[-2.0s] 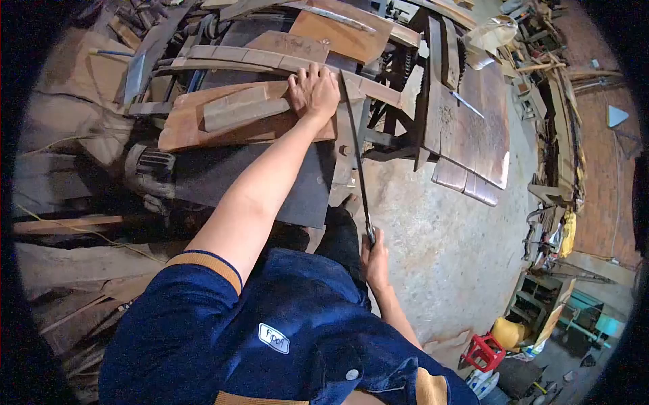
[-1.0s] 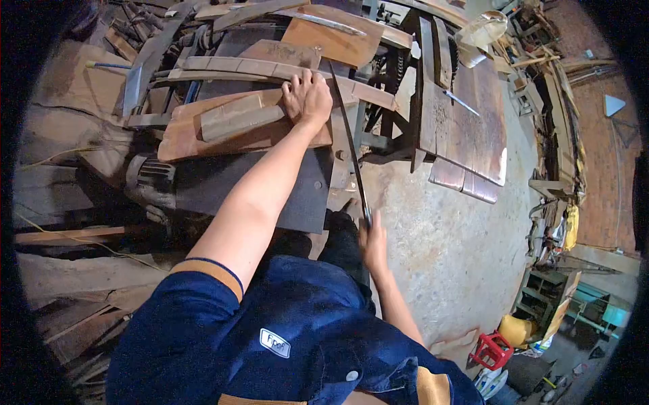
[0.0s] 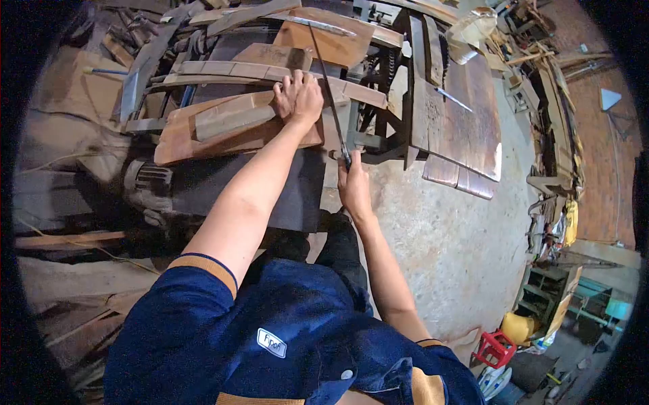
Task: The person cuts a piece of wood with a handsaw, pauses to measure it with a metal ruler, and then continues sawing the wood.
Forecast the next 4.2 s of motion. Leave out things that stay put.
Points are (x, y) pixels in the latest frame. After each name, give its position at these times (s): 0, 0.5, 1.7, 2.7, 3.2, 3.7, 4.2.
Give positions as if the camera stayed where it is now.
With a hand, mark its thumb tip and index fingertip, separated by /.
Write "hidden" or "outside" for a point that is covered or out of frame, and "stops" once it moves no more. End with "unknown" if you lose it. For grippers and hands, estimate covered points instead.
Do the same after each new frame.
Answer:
handsaw with long dark blade: (331, 98) (333, 105) (329, 92) (345, 151) (344, 147) (333, 110) (328, 90)
right hand: (342, 166)/(348, 161) (343, 172)/(351, 163) (338, 155)/(345, 150) (354, 228)/(360, 219) (355, 221)/(362, 215) (344, 178)/(351, 170) (340, 152)/(348, 149)

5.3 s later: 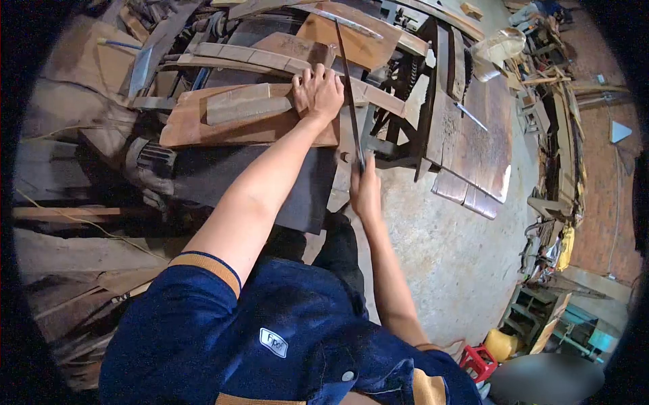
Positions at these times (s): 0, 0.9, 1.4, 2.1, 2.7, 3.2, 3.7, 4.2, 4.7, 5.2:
handsaw with long dark blade: (351, 98) (360, 161) (356, 144) (362, 171) (361, 168) (359, 157) (351, 102) (350, 92) (348, 86) (351, 108)
right hand: (354, 165)/(361, 159) (360, 241)/(368, 232) (356, 219)/(365, 211) (362, 252)/(370, 243) (361, 244)/(368, 239) (360, 234)/(366, 232) (353, 169)/(364, 157) (354, 156)/(359, 152) (351, 152)/(359, 151) (353, 181)/(359, 179)

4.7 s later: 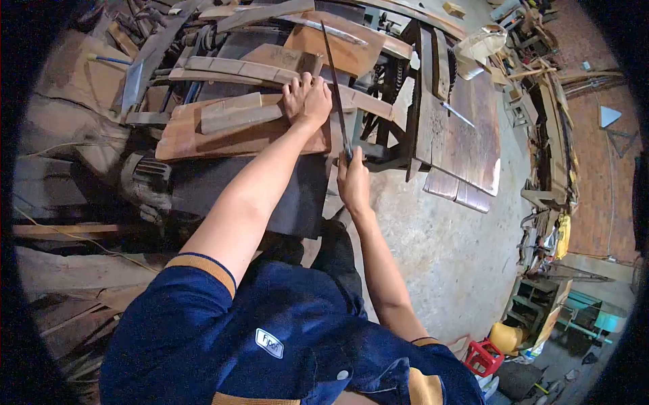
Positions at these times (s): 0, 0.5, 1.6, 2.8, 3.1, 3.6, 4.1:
handsaw with long dark blade: (337, 93) (341, 114) (345, 145) (344, 140) (341, 118) (338, 101) (336, 92)
right hand: (342, 157)/(350, 155) (346, 185)/(352, 183) (351, 221)/(360, 207) (348, 219)/(358, 207) (344, 189)/(350, 184) (346, 171)/(353, 162) (342, 158)/(349, 149)

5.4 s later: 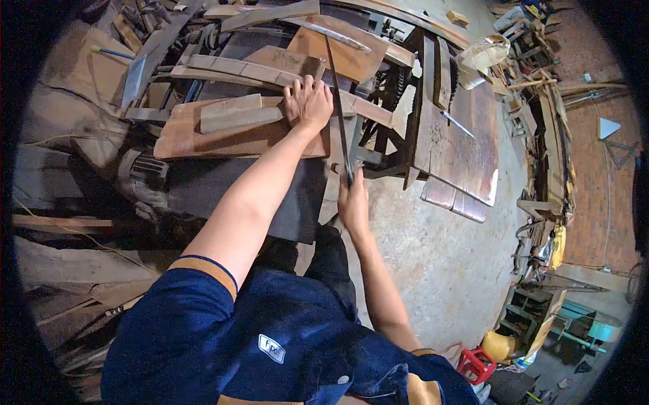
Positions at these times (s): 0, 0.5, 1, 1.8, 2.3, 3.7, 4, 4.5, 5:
handsaw with long dark blade: (340, 113) (337, 96) (338, 102) (338, 90) (341, 119) (340, 111) (345, 147) (347, 173) (346, 165)
right hand: (343, 177)/(350, 175) (341, 162)/(346, 159) (341, 166)/(347, 163) (339, 160)/(346, 158) (345, 190)/(351, 187) (344, 177)/(352, 168) (351, 221)/(356, 216) (350, 251)/(355, 245) (348, 241)/(353, 236)

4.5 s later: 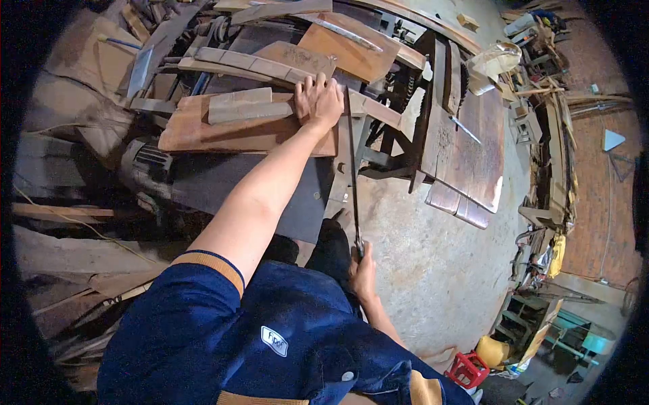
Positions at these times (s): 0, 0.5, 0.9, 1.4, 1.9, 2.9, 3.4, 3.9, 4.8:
handsaw with long dark blade: (354, 173) (353, 166) (349, 103) (348, 94) (350, 115) (352, 167) (350, 146) (350, 119) (350, 122)
right hand: (353, 251)/(359, 245) (351, 241)/(357, 237) (349, 168)/(355, 168) (350, 160)/(355, 159) (348, 187)/(359, 173) (349, 240)/(358, 227) (348, 219)/(355, 215) (348, 190)/(354, 185) (351, 193)/(357, 191)

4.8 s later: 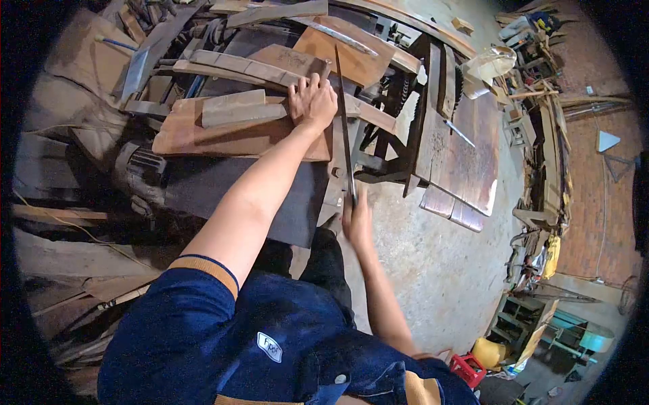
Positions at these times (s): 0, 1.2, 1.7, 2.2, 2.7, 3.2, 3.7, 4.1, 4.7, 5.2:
handsaw with long dark blade: (345, 127) (346, 129) (346, 159) (343, 93) (345, 91) (344, 88) (349, 90) (355, 137) (348, 163) (347, 163)
right hand: (345, 198)/(351, 195) (346, 202)/(353, 193) (345, 232)/(353, 223) (342, 152)/(351, 148) (341, 159)/(353, 155) (345, 151)/(352, 153) (343, 165)/(350, 167) (353, 215)/(359, 218) (351, 241)/(356, 239) (350, 240)/(357, 237)

